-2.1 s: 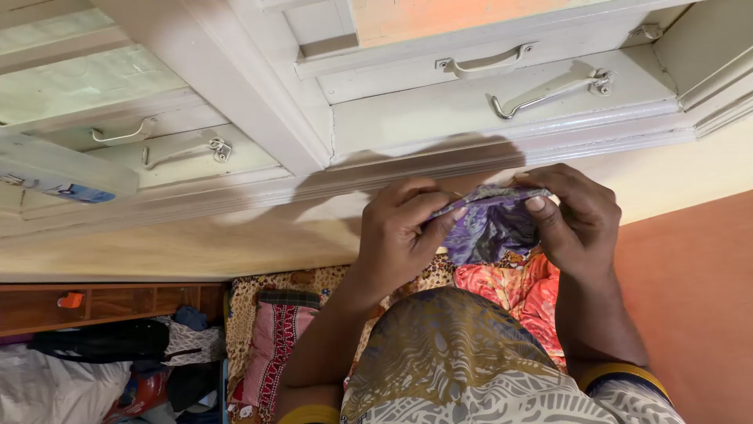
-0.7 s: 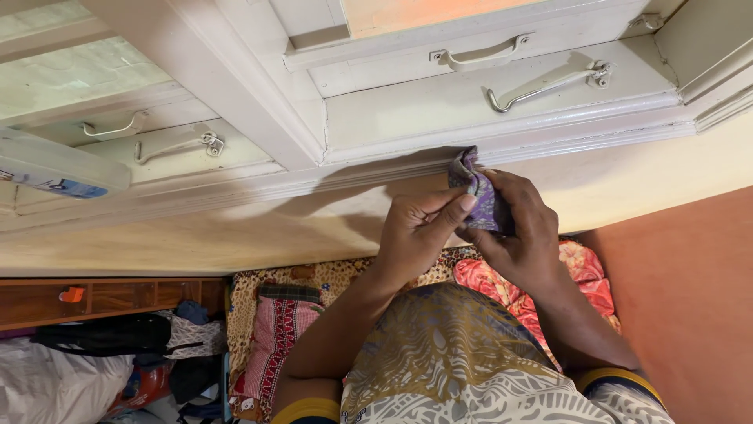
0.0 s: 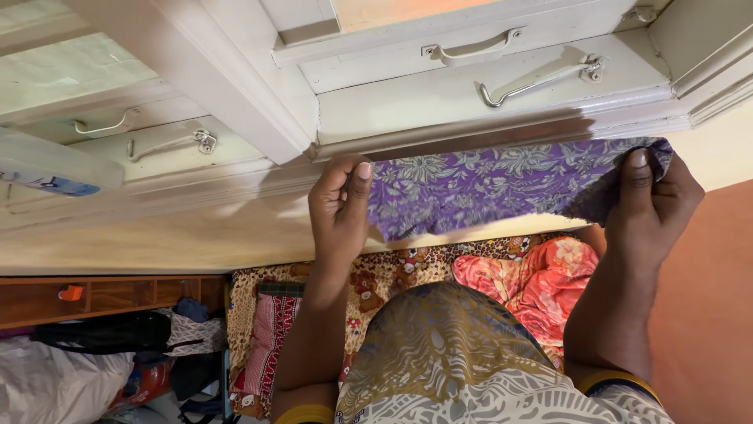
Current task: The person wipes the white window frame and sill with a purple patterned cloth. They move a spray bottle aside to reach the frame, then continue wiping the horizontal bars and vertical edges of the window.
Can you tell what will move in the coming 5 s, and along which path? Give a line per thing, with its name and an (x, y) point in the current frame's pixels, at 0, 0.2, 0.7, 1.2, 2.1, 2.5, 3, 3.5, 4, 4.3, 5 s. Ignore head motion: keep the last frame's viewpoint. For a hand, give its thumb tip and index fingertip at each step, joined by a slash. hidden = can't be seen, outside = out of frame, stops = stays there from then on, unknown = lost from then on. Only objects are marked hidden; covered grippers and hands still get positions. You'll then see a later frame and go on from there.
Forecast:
purple patterned cloth: (500, 185) (493, 185) (467, 212) (501, 248) (507, 207) (490, 199) (464, 197) (463, 190) (538, 148) (516, 26) (481, 63)
left hand: (366, 170)/(376, 173) (370, 172)/(380, 175) (454, 200)/(461, 193) (442, 221)/(431, 167) (471, 223)/(456, 197) (452, 195)/(438, 190) (457, 194)/(447, 166) (455, 202)/(452, 162) (430, 175)/(421, 149) (382, 134)/(369, 120) (395, 124)/(378, 114)
right hand: (638, 159)/(623, 166) (619, 152)/(607, 170) (480, 203)/(478, 202) (520, 244)/(498, 228) (543, 200)/(531, 191) (527, 164)/(534, 159) (480, 210)/(484, 184) (486, 230)/(480, 193) (545, 159)/(578, 134) (553, 61)/(541, 28) (450, 101)/(453, 70)

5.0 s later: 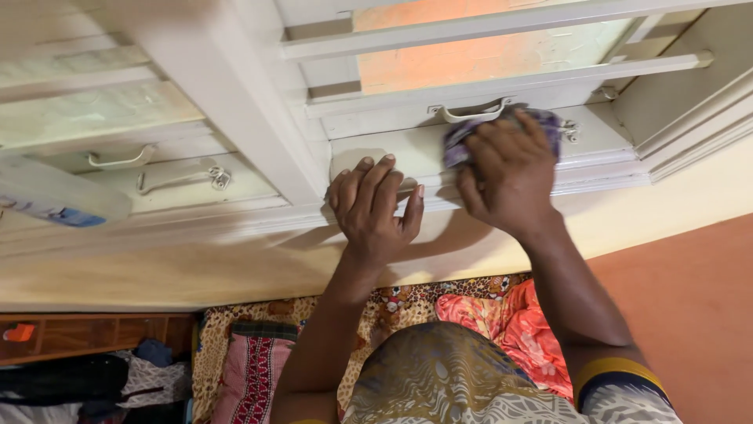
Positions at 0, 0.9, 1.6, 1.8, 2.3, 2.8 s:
purple patterned cloth: (494, 132) (527, 126) (519, 79) (493, 92) (503, 134) (479, 85)
right hand: (465, 163)/(468, 137) (534, 134)/(541, 136) (505, 112)/(514, 102) (466, 118)/(463, 108) (542, 115)/(560, 90) (446, 109)/(440, 105)

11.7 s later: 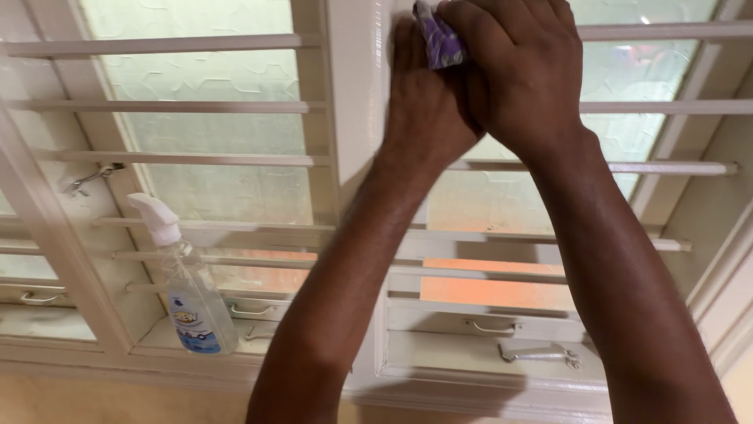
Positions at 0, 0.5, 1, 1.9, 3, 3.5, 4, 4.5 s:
purple patterned cloth: (440, 38) (583, 81) (694, 115) (496, 73) (606, 100) (609, 94) (543, 119) (633, 165)
right hand: (472, 42)/(456, 13) (673, 67)/(665, 76) (741, 133)/(732, 126) (474, 113)/(471, 66) (613, 116)/(599, 85) (565, 123)/(555, 90) (546, 129)/(529, 101) (610, 178)/(607, 157)

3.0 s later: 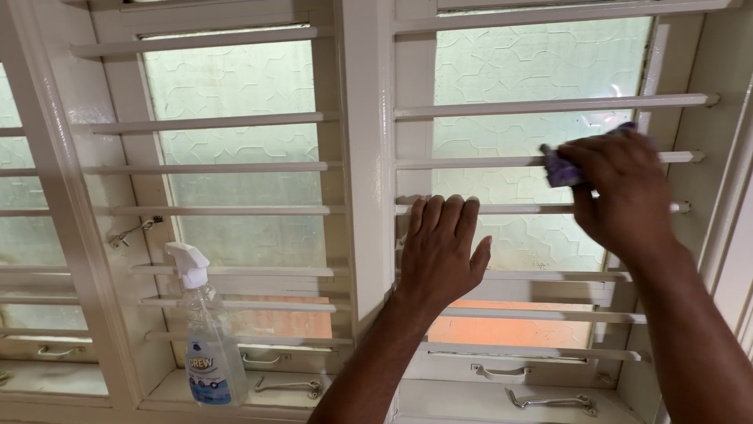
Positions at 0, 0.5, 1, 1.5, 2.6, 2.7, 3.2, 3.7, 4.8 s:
purple patterned cloth: (574, 163) (573, 158) (524, 178) (604, 214) (580, 233) (546, 232) (435, 260) (432, 303) (440, 284)
left hand: (485, 240)/(471, 203) (495, 249)/(471, 203) (488, 252)/(474, 210) (495, 253)/(478, 204) (490, 300)/(476, 248) (482, 317)/(466, 273) (459, 323)/(443, 291) (454, 335)/(437, 303) (411, 306)/(391, 282)
right hand: (582, 175)/(566, 152) (543, 181)/(531, 156) (528, 186)/(511, 164) (588, 226)/(582, 207) (604, 257)/(589, 230) (572, 252)/(556, 227) (432, 296)/(410, 273) (454, 312)/(424, 295) (447, 286)/(450, 279)

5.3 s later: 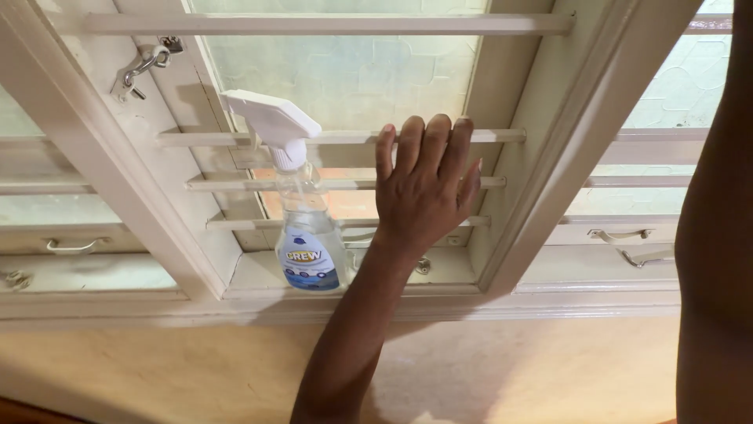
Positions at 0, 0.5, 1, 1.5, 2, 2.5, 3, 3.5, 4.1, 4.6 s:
purple patterned cloth: (518, 83) (689, 29) (567, 202) (541, 249) (509, 281) (439, 288) (426, 298) (543, 277) (508, 289) (509, 291)
left hand: (475, 163)/(463, 123) (533, 165)/(527, 119) (536, 170)/(529, 121) (525, 174)/(517, 128) (481, 192)/(467, 143) (395, 179)/(369, 141) (377, 183)/(345, 142) (385, 186)/(348, 149) (461, 307)/(441, 279) (460, 314)/(444, 315)

